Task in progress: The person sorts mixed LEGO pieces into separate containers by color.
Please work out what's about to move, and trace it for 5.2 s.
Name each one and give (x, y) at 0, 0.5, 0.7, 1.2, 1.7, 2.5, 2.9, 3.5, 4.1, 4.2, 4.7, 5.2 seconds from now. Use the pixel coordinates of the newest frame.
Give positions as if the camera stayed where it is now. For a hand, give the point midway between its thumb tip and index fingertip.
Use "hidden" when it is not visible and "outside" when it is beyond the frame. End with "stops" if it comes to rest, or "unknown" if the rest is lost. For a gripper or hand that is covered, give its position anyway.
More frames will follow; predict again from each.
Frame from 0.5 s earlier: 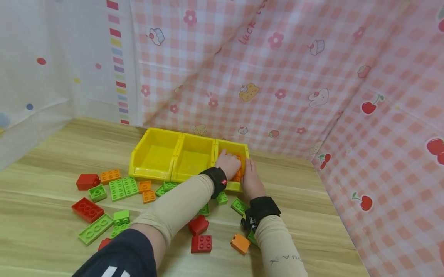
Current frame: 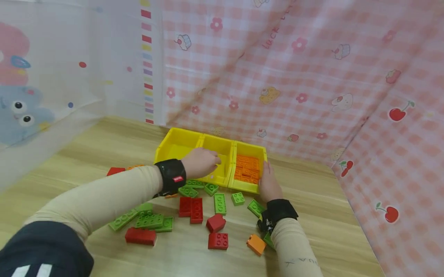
orange LEGO plate: (135, 167) (138, 168) (140, 168) (141, 166) (200, 165) (247, 174) (245, 176) hidden hidden hidden hidden hidden
small square orange LEGO plate: (167, 182) (167, 182) (167, 182) (167, 182) (167, 182) (167, 182) (167, 182) (168, 182) (168, 182) (169, 183) (188, 177) hidden
left hand: (217, 165) (150, 168) (140, 168) (144, 166) (198, 166) (244, 172) (239, 174) (186, 174) (165, 183) (165, 183) (188, 179) (249, 173)

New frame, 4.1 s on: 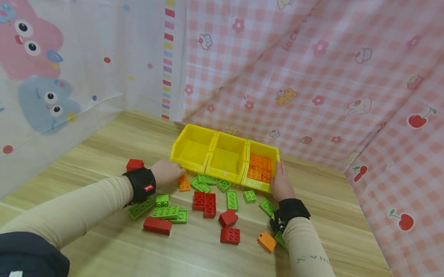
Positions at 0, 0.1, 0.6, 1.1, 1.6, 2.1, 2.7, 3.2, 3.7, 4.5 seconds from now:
small square orange LEGO plate: (183, 177) (183, 177) (203, 173) hidden hidden hidden hidden hidden hidden hidden
left hand: (180, 177) (180, 178) (204, 175) (263, 172) (264, 175) (253, 174) (189, 183) (186, 186) (191, 179) (258, 159)

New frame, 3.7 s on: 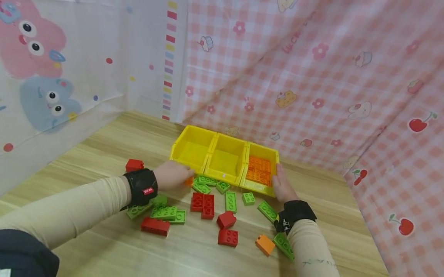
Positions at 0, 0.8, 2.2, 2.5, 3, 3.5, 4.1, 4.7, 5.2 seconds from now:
orange LEGO brick: (265, 245) (265, 245) (269, 246) (269, 247) (259, 203) hidden hidden (266, 175) (266, 175)
left hand: (191, 180) (258, 161) (267, 237) (266, 237) (258, 199) (264, 168) (268, 173) (232, 147) (180, 140)

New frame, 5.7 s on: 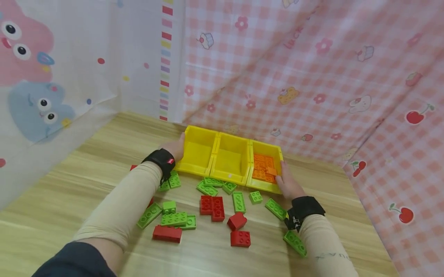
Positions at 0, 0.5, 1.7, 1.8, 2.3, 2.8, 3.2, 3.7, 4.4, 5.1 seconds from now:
long green LEGO plate: (295, 243) (295, 243) (241, 184) (231, 175) (223, 166) (221, 171) (224, 171) (224, 171) (224, 171) hidden
long green LEGO plate: (276, 209) (276, 209) (276, 209) (276, 209) (276, 209) (276, 209) (276, 209) (276, 209) (271, 200) (223, 168)
right hand: (276, 166) (280, 178) (237, 187) (230, 178) (220, 167) (217, 169) (219, 167) (260, 194) (266, 202) (223, 171)

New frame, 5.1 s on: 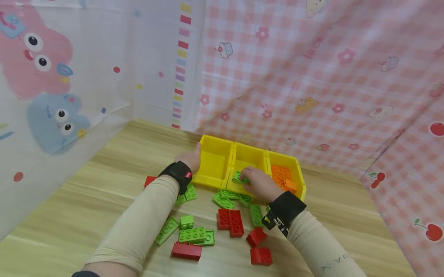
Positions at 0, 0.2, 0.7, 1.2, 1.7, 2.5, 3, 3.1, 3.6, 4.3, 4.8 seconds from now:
long green LEGO plate: (256, 215) (256, 215) (256, 215) (256, 215) (256, 215) (256, 213) (259, 209) (259, 205) (250, 183) (238, 173) (238, 174)
right hand: (240, 182) (238, 178) (236, 177) (237, 178) (253, 199) (252, 214) (254, 209) (253, 205) (244, 184) (236, 169) (235, 172)

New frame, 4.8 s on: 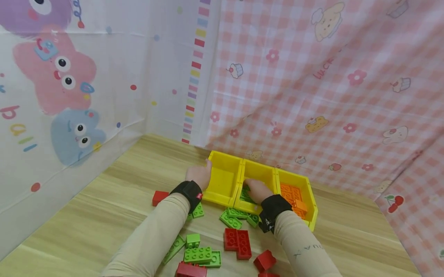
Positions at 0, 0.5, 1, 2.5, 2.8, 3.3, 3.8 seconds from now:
long green LEGO plate: (238, 214) (238, 214) (235, 212) (248, 188) (247, 179) (247, 182) (246, 185)
right hand: (243, 187) (241, 188) (237, 214) (252, 191) (251, 183) (247, 182) (243, 181)

